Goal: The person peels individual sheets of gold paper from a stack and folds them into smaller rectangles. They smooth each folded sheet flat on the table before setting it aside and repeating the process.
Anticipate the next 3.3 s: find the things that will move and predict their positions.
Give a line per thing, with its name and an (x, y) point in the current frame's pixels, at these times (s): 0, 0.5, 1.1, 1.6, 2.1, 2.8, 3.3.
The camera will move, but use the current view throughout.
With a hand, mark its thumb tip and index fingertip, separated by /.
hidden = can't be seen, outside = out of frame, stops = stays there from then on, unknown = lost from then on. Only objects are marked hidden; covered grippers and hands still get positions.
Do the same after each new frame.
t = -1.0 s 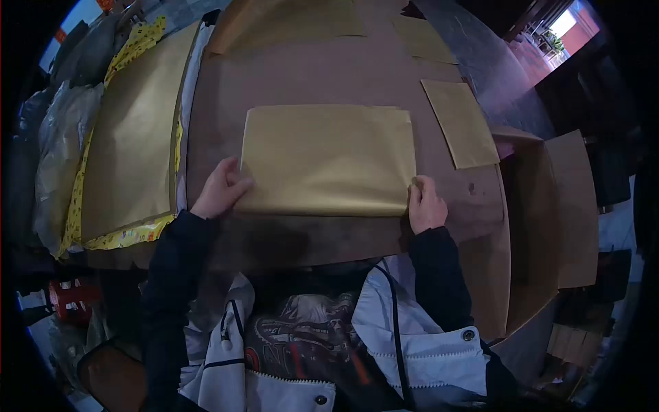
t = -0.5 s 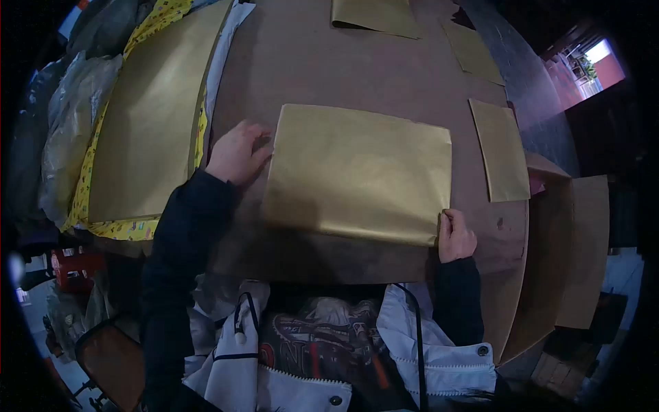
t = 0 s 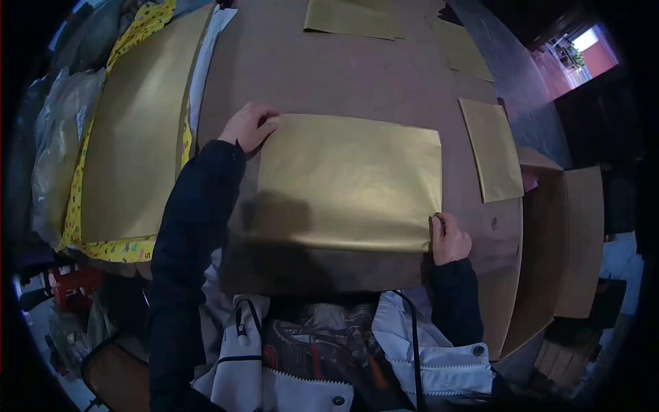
folded gold paper sheet: (348, 182) (355, 182) (354, 181) (355, 179) (350, 181) (350, 184) (361, 187)
left hand: (273, 125)/(275, 114) (278, 136)/(274, 112) (278, 136)/(275, 113) (277, 135)/(275, 113) (339, 216)/(346, 178) (301, 236)/(305, 201) (297, 234)/(301, 198)
right hand: (436, 218)/(440, 216) (438, 216)/(440, 217) (443, 216)/(449, 204) (411, 164)/(424, 137) (410, 162)/(422, 136) (408, 160)/(422, 133) (334, 274)/(342, 233)

